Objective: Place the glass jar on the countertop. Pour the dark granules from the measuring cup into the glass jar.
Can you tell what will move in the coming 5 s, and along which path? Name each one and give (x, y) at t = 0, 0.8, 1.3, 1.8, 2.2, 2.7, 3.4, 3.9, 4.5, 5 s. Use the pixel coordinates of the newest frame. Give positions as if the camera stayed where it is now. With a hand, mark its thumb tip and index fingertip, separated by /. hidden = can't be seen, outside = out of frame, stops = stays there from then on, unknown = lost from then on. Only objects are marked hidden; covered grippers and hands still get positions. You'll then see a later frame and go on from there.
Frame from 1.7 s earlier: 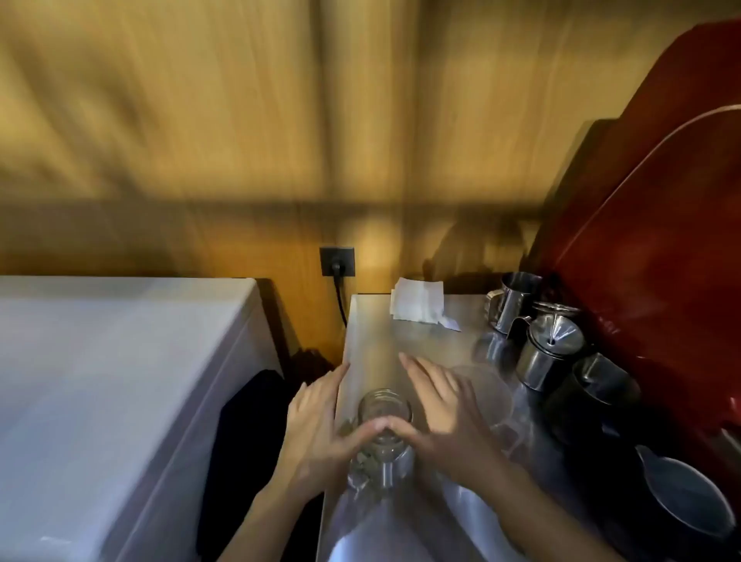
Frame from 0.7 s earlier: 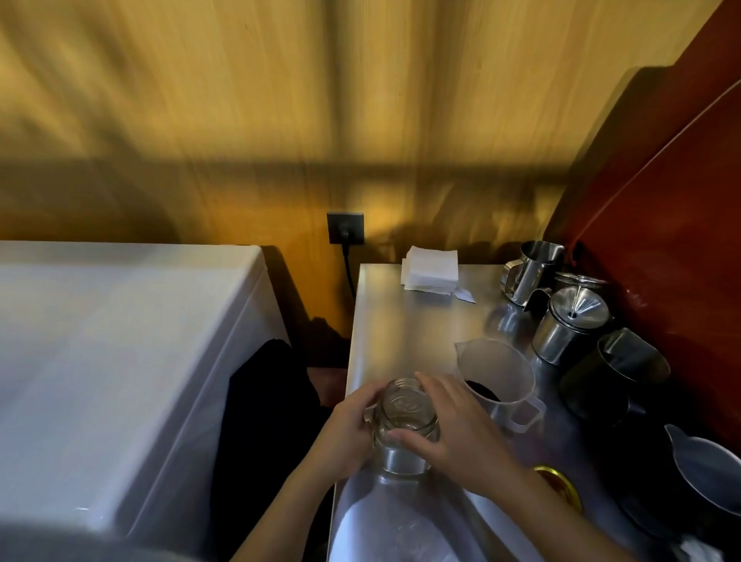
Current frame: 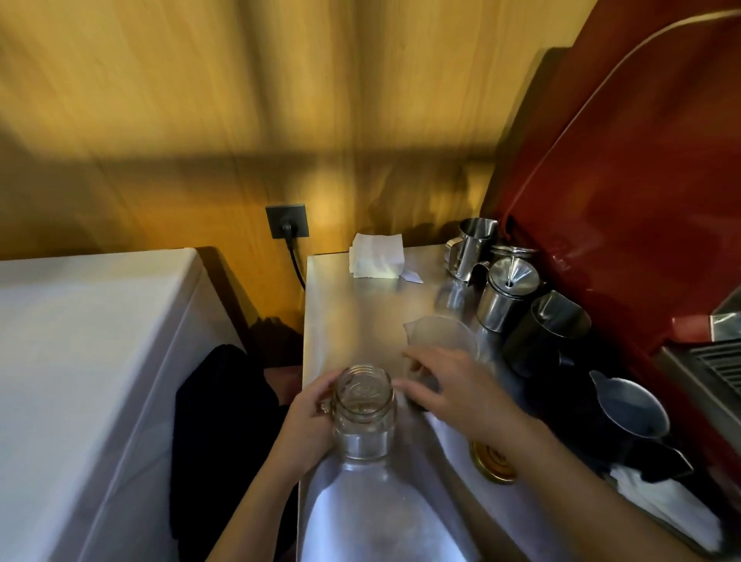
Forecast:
translucent plastic measuring cup: (441, 351) (440, 368) (448, 364) (432, 350) (413, 351) (394, 353) (384, 356) (381, 345) (377, 342) (372, 338)
left hand: (348, 417)/(364, 375) (338, 418)/(356, 374) (354, 447)/(340, 380) (385, 435)/(345, 374) (388, 433)/(355, 376) (391, 432)/(354, 376) stops
right hand: (390, 377)/(396, 349) (463, 364)/(473, 378) (479, 324)/(472, 338) (451, 308)/(446, 310) (408, 305)/(410, 303) (375, 324)/(386, 317) (356, 344)/(371, 326) stops

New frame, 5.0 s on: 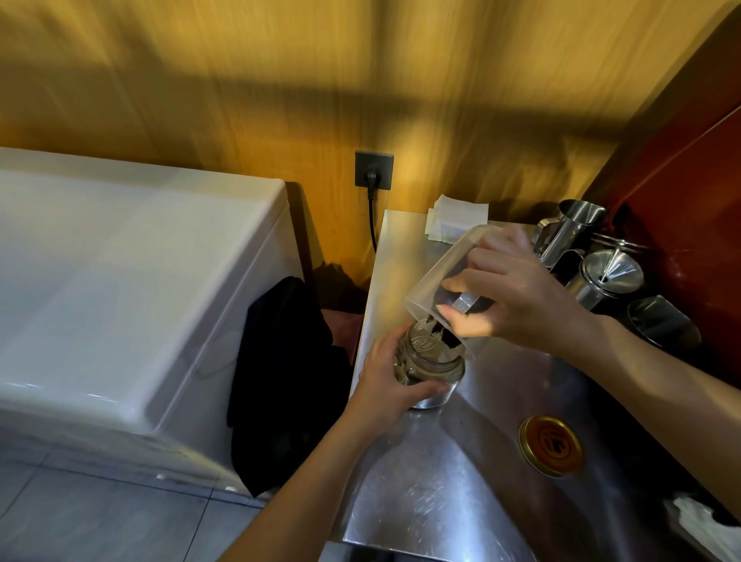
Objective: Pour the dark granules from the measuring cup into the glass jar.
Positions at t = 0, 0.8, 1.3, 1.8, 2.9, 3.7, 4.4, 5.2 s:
translucent plastic measuring cup: (461, 289) (458, 287) (456, 285) (455, 284) (451, 282) (449, 277) (445, 282) (442, 288)
right hand: (440, 296)/(457, 283) (439, 296)/(455, 284) (436, 296)/(454, 286) (437, 295)/(458, 289) (436, 294)/(454, 286) (435, 299)/(451, 288) (434, 305)/(450, 290) (431, 317)/(451, 302)

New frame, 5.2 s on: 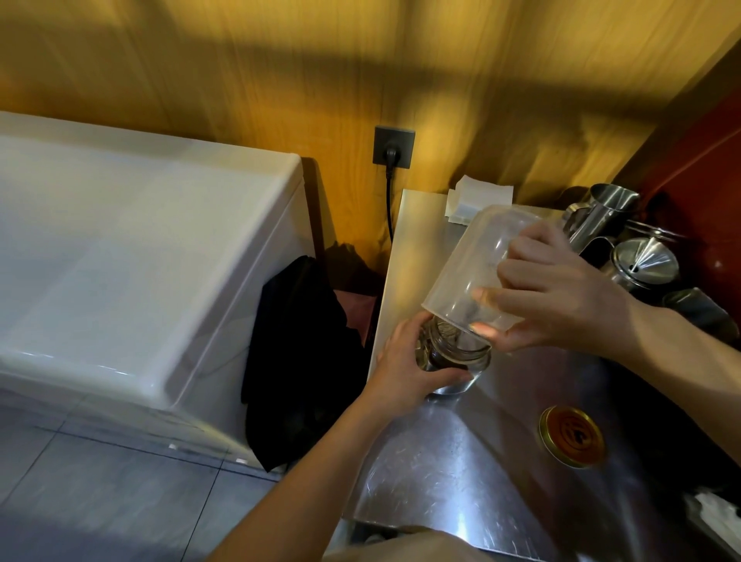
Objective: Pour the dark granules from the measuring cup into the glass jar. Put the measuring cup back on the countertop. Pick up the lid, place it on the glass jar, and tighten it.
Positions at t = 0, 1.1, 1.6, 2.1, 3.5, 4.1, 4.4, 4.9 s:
glass mason jar with handle: (455, 353) (457, 360) (455, 356) (455, 353) (457, 358) (458, 361) (457, 372) (457, 375)
translucent plastic measuring cup: (483, 273) (522, 281) (586, 284) (598, 308) (612, 328) stops
gold metal jar lid: (571, 436) (571, 436) (571, 436) (571, 436) (567, 436) (547, 363) (485, 344) (475, 346)
left hand: (471, 372)/(440, 309) (479, 376)/(452, 315) (472, 379)/(450, 314) (465, 379)/(446, 315) (463, 390)/(452, 324) (469, 391)/(454, 325) (471, 390)/(454, 327) (468, 393)/(453, 333)
right hand: (466, 303)/(487, 288) (467, 310)/(493, 295) (520, 279)/(541, 273) (613, 295)/(599, 318) (536, 440)/(569, 410) (506, 382)/(535, 327) (455, 370)/(474, 312) (454, 368)/(452, 311)

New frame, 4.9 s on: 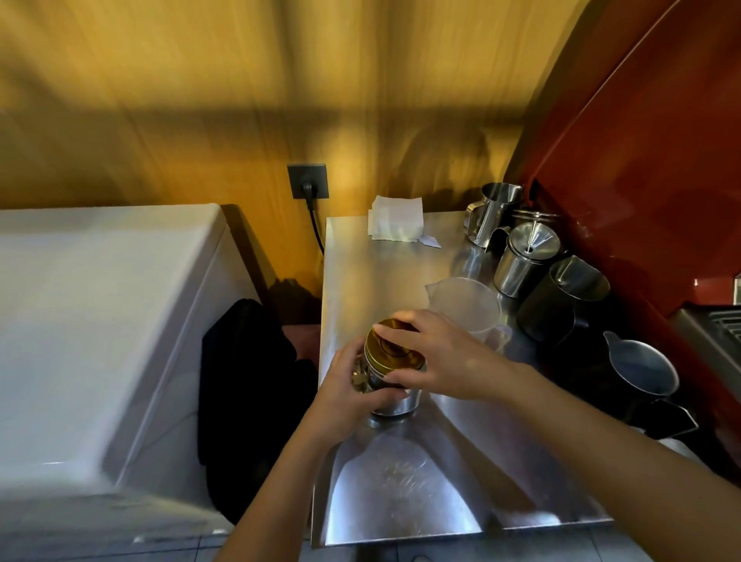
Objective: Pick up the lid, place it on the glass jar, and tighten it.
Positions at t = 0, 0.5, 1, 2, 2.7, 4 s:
glass mason jar with handle: (393, 378) (398, 385) (402, 387) (410, 389) (408, 389) (415, 398)
gold metal jar lid: (395, 346) (402, 357) (406, 356) (414, 358) (412, 361) (422, 364)
left hand: (405, 392)/(383, 340) (405, 403)/(392, 343) (407, 404)/(393, 342) (423, 403)/(405, 343) (422, 401)/(405, 345) (429, 402)/(418, 360)
right hand: (385, 371)/(374, 321) (413, 381)/(364, 343) (388, 384)/(392, 333) (376, 376)/(402, 331) (415, 394)/(373, 352) (391, 392)/(401, 351)

